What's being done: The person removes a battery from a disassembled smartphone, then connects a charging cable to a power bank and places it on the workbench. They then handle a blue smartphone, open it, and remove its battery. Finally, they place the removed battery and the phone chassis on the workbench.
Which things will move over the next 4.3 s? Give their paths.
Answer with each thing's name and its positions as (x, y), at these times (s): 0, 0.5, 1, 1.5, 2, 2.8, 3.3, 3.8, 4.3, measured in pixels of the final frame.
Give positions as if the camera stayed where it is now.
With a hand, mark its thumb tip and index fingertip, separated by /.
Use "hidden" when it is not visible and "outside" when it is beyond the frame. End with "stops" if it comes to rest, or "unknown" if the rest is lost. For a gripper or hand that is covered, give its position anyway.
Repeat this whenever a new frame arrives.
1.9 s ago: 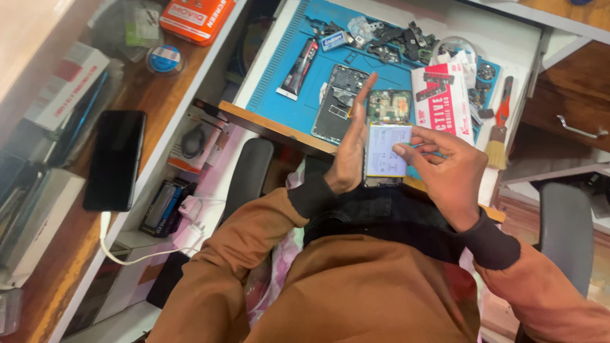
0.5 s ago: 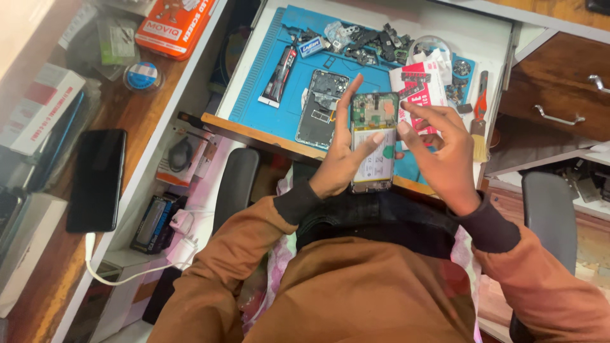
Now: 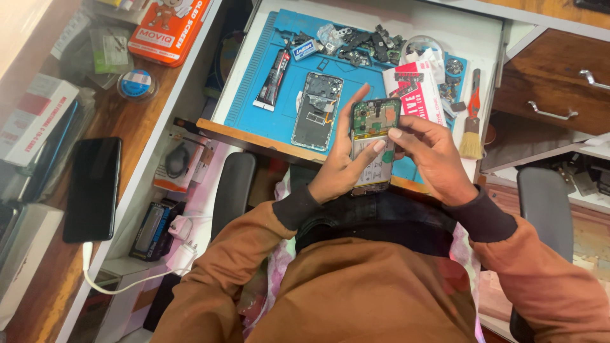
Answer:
opened smartphone with printed screen film: (374, 146) (373, 148) (372, 147) (362, 137) (358, 134) (340, 189) (340, 165) (351, 153) (356, 156)
left hand: (381, 144)/(363, 89) (383, 144)/(373, 94) (382, 142)/(372, 94) (369, 129)/(355, 77) (318, 102)/(347, 67) (305, 176)/(327, 174) (312, 131)/(331, 142) (344, 121)/(351, 129) (361, 128)/(363, 129)
right hand: (396, 135)/(387, 125) (396, 132)/(386, 128) (391, 132)/(382, 125) (385, 138)/(374, 142) (376, 174)/(363, 172) (370, 217)/(364, 220) (361, 196)/(342, 196) (376, 155)/(374, 161) (382, 159)/(377, 159)

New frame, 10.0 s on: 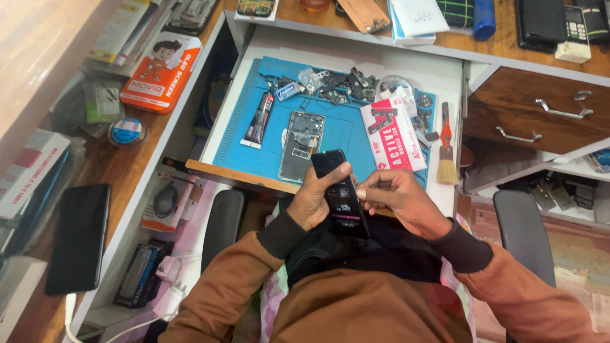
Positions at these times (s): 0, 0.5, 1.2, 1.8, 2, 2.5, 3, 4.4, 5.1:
opened smartphone with printed screen film: (340, 193) (338, 191) (338, 193) (338, 192) (339, 192) (339, 192) (338, 192) (328, 177) (349, 161)
left hand: (346, 167)/(343, 167) (344, 165)/(341, 166) (345, 166)/(343, 167) (345, 165)/(343, 166) (345, 166)/(342, 167) (346, 167)/(343, 166) (345, 166)/(342, 167) (324, 146)/(324, 151) (312, 139)/(353, 140)
right hand: (361, 193)/(360, 196) (361, 190)/(360, 193) (361, 193)/(362, 195) (360, 192)/(361, 195) (361, 191)/(362, 194) (361, 193)/(361, 194) (360, 192)/(360, 194) (346, 205)/(340, 192) (356, 190)/(344, 180)

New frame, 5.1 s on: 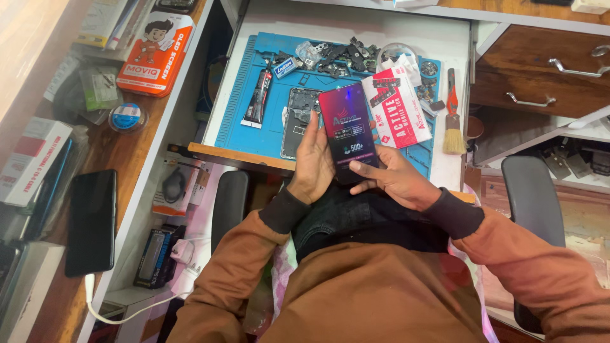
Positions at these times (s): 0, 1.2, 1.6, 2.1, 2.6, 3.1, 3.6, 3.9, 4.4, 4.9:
opened smartphone with printed screen film: (349, 134) (358, 143) (352, 142) (356, 140) (388, 129) (421, 119) (421, 116) (432, 110) (433, 118) (433, 117)
white charging cable: (126, 317) (126, 317) (126, 317) (138, 308) (148, 312) (153, 302) (150, 310) (190, 293) (267, 262) (273, 245)
left hand: (309, 112)/(353, 112) (341, 123)/(364, 132) (294, 143)/(301, 138) (100, 280)/(67, 288) (121, 265)/(102, 264) (84, 281)/(68, 278) (98, 277)/(87, 269) (124, 252)/(118, 241) (403, 202)/(406, 188) (403, 187)/(403, 175)
right hand: (356, 164)/(345, 154) (356, 160)/(344, 158) (350, 159)/(340, 160) (353, 157)/(343, 159) (396, 129)/(376, 138) (428, 114)/(422, 131) (427, 115)/(417, 128) (435, 116)/(420, 119) (436, 127)/(413, 133) (430, 134)/(411, 134)

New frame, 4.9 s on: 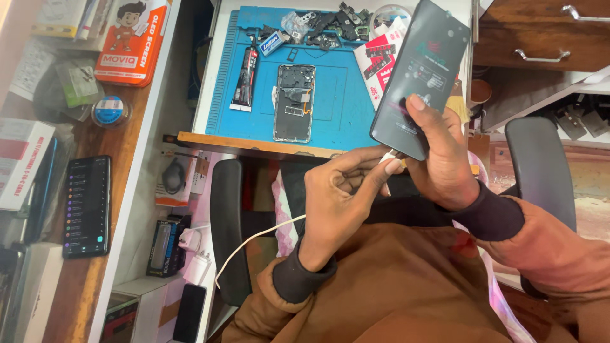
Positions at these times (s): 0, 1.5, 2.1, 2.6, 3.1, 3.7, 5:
opened smartphone with printed screen film: (420, 81) (373, 95) (365, 101) (449, 35) (408, 57) (348, 121) (347, 113)
white charging cable: (262, 232) (303, 221) (296, 225) (313, 212) (325, 252) (294, 226) (294, 226)
left hand: (391, 161)/(392, 149) (356, 163)/(312, 108) (358, 125)/(345, 76) (273, 274)/(276, 267) (294, 243)/(293, 219) (320, 90)/(365, 95) (335, 87)/(356, 96)
right hand: (419, 100)/(399, 103) (366, 116)/(357, 121) (371, 122)/(361, 121) (448, 52)/(439, 65) (400, 84)/(391, 88) (344, 142)/(342, 144) (372, 111)/(347, 133)

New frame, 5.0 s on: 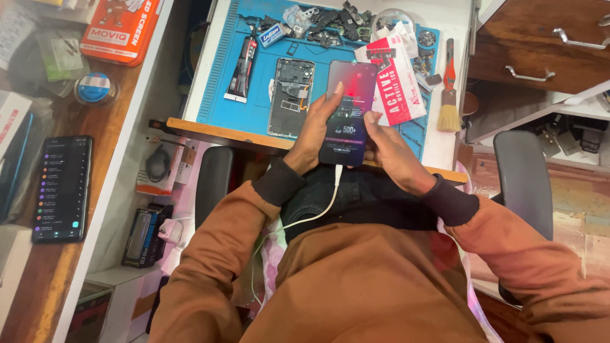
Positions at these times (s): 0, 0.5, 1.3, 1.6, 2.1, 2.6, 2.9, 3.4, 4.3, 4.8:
opened smartphone with printed screen film: (347, 113) (348, 115) (347, 118) (347, 119) (293, 86) (282, 83) (278, 81) (244, 90) (234, 105) (235, 111)
red and white ACTIVE LCD box: (391, 82) (391, 82) (391, 82) (391, 82) (391, 82) (381, 87) (339, 80) (257, 95) (245, 101) (246, 108)
left hand: (338, 87)/(358, 98) (339, 88)/(361, 93) (344, 93)/(363, 100) (351, 102)/(359, 103) (281, 59)/(302, 56) (272, 60)/(275, 55) (262, 61)/(261, 53) (230, 70)/(225, 62) (260, 110)/(228, 82) (254, 117)/(208, 73)
right hand: (373, 114)/(346, 134) (360, 123)/(344, 145) (350, 136)/(346, 151) (350, 135)/(348, 152) (410, 99)/(431, 73) (396, 103)/(410, 91) (353, 122)/(349, 106) (265, 140)/(259, 112) (240, 140)/(247, 130) (221, 49)/(257, 44)

